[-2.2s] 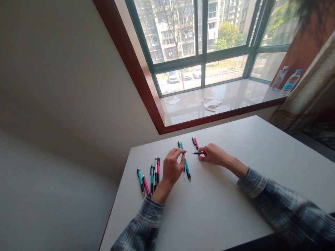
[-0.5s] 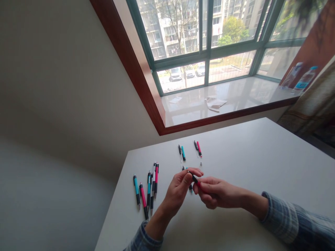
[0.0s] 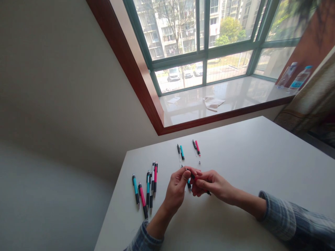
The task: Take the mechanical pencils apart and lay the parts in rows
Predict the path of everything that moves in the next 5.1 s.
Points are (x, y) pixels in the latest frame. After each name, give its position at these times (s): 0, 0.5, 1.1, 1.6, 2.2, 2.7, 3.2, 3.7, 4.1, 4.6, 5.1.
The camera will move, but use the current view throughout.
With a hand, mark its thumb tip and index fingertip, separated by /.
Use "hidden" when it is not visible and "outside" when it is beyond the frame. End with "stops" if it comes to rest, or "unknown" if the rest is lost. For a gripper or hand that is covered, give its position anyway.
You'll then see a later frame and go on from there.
pink pencil barrel with black clip: (200, 184) (200, 180) (203, 180) (202, 181) (203, 181) (205, 180) (205, 182) (207, 181) (211, 177) (214, 172) (215, 164)
black pencil grip section: (193, 176) (193, 169) (196, 173) (195, 176) (195, 176) (197, 175) (195, 175) (190, 171) (188, 168) (197, 173) (204, 165)
thin white refill tube: hidden hidden hidden hidden hidden hidden hidden (197, 176) (203, 169) (209, 166) (208, 158)
left hand: (190, 170)/(198, 177) (192, 170)/(197, 164) (198, 175)/(199, 169) (198, 173)/(193, 173) (198, 174)/(192, 174) (201, 178)/(199, 173) (199, 176)/(195, 176) (189, 169)/(188, 167) (185, 166)/(186, 163) (201, 175)/(200, 170) (193, 172)/(191, 162)
right hand: (196, 181)/(192, 191) (197, 179)/(192, 183) (198, 181)/(198, 183) (197, 181)/(197, 182) (198, 179)/(199, 186) (198, 185)/(203, 182) (199, 179)/(202, 183) (198, 183)/(199, 182) (197, 184)/(199, 181) (199, 178)/(202, 176) (206, 169)/(207, 169)

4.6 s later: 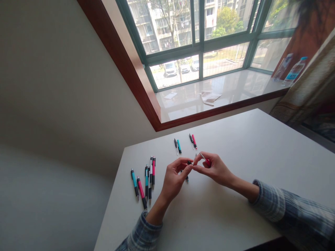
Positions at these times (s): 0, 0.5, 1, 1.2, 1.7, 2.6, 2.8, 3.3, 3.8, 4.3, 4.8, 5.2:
pink pencil barrel with black clip: (208, 162) (210, 155) (207, 160) (207, 160) (207, 160) (205, 159) (205, 158) hidden hidden hidden hidden hidden
black pencil grip section: (190, 164) (197, 158) (200, 162) (200, 162) (201, 162) (197, 160) stops
thin white refill tube: (203, 157) (202, 150) (200, 158) (201, 157) (200, 158) (197, 156) (196, 153) (188, 164) (189, 167) (186, 163) (185, 166) (184, 167)
left hand: (195, 166)/(194, 162) (187, 164)/(186, 155) (188, 169)/(190, 160) (189, 169)/(191, 161) (189, 170)/(193, 163) (189, 170)/(192, 162) (189, 168)/(188, 162) (188, 166)/(186, 160) (189, 167)/(189, 165) (178, 160)/(177, 158) (175, 159)/(175, 157) (167, 154)/(167, 154)
right hand: (193, 168)/(196, 167) (200, 161)/(202, 160) (203, 165)/(201, 162) (202, 165)/(201, 162) (202, 163)/(199, 159) (197, 163)/(197, 158) (194, 163)/(196, 159) (194, 167)/(192, 173) (193, 169)/(194, 176) (193, 167)/(192, 173) (194, 174)/(195, 179) (197, 175)/(204, 182)

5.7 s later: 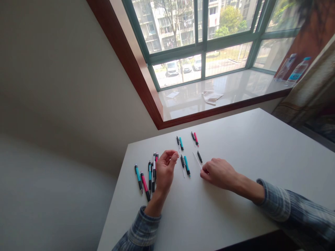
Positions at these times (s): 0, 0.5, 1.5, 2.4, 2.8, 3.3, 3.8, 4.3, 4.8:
pink pencil barrel with black clip: hidden (206, 166) (207, 169) (208, 167) (209, 160) (209, 165) (208, 164) (208, 162) (205, 165)
left hand: (178, 153)/(178, 154) (181, 155)/(180, 155) (183, 156)/(182, 156) (196, 166)/(196, 161) (191, 162)/(191, 156) (191, 161)/(192, 158) (191, 161)/(192, 159) (190, 162)/(192, 159) (196, 167)/(194, 162)
right hand: (204, 169)/(211, 178) (199, 167)/(200, 167) (204, 169)/(202, 171) (197, 167)/(197, 169) (205, 163)/(204, 164) (207, 168)/(206, 169) (205, 168)/(203, 168) (202, 165)/(201, 165) (203, 168)/(191, 163)

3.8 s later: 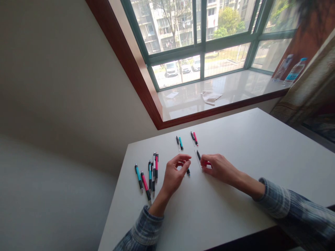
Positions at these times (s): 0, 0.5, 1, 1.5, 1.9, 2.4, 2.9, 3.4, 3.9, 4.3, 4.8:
pink pencil barrel with black clip: (208, 164) (208, 162) (206, 165) (200, 167) (196, 159) (200, 159) (209, 149) (205, 157) (204, 159) stops
left hand: (191, 161)/(192, 159) (191, 162)/(192, 159) (196, 166)/(195, 162) (199, 171)/(199, 166) (190, 162)/(188, 161) (196, 165)/(194, 164) (190, 161)/(187, 160) (189, 161)/(186, 160) (189, 161)/(187, 160) (190, 161)/(187, 160) (198, 167)/(196, 166)
right hand: (205, 168)/(203, 168) (202, 165)/(201, 164) (204, 168)/(192, 163) (201, 172)/(193, 162) (202, 159)/(202, 156) (206, 158)/(203, 152) (209, 150)/(208, 150) (212, 165)/(205, 165) (206, 161)/(204, 160) (205, 163)/(203, 161) (199, 167)/(198, 166)

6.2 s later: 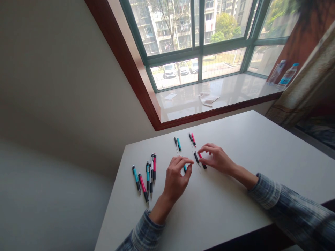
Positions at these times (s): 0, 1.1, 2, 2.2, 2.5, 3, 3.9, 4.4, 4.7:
left hand: (191, 165)/(195, 164) (191, 166)/(195, 165) (193, 164)/(195, 148) (195, 165)/(196, 149) (195, 166)/(196, 149) (195, 166)/(195, 150) (198, 166)/(197, 150) (170, 156)/(172, 145) (176, 160)/(177, 147)

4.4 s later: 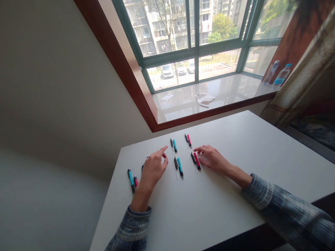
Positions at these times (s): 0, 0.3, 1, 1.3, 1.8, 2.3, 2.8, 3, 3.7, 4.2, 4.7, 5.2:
left hand: (166, 157)/(168, 146) (172, 162)/(173, 148) (174, 165)/(175, 149) (175, 165)/(176, 149) (176, 165)/(177, 148) (171, 161)/(177, 151) (167, 152)/(169, 141) (170, 152)/(170, 141) (173, 152)/(173, 142) (173, 152)/(173, 141) (165, 164)/(166, 159) (132, 183)/(132, 185)
right hand: (200, 158)/(193, 152) (199, 159)/(192, 151) (198, 159)/(191, 152) (198, 159)/(191, 153) (198, 159)/(191, 153) (201, 153)/(194, 146) (195, 141)/(191, 137) stops

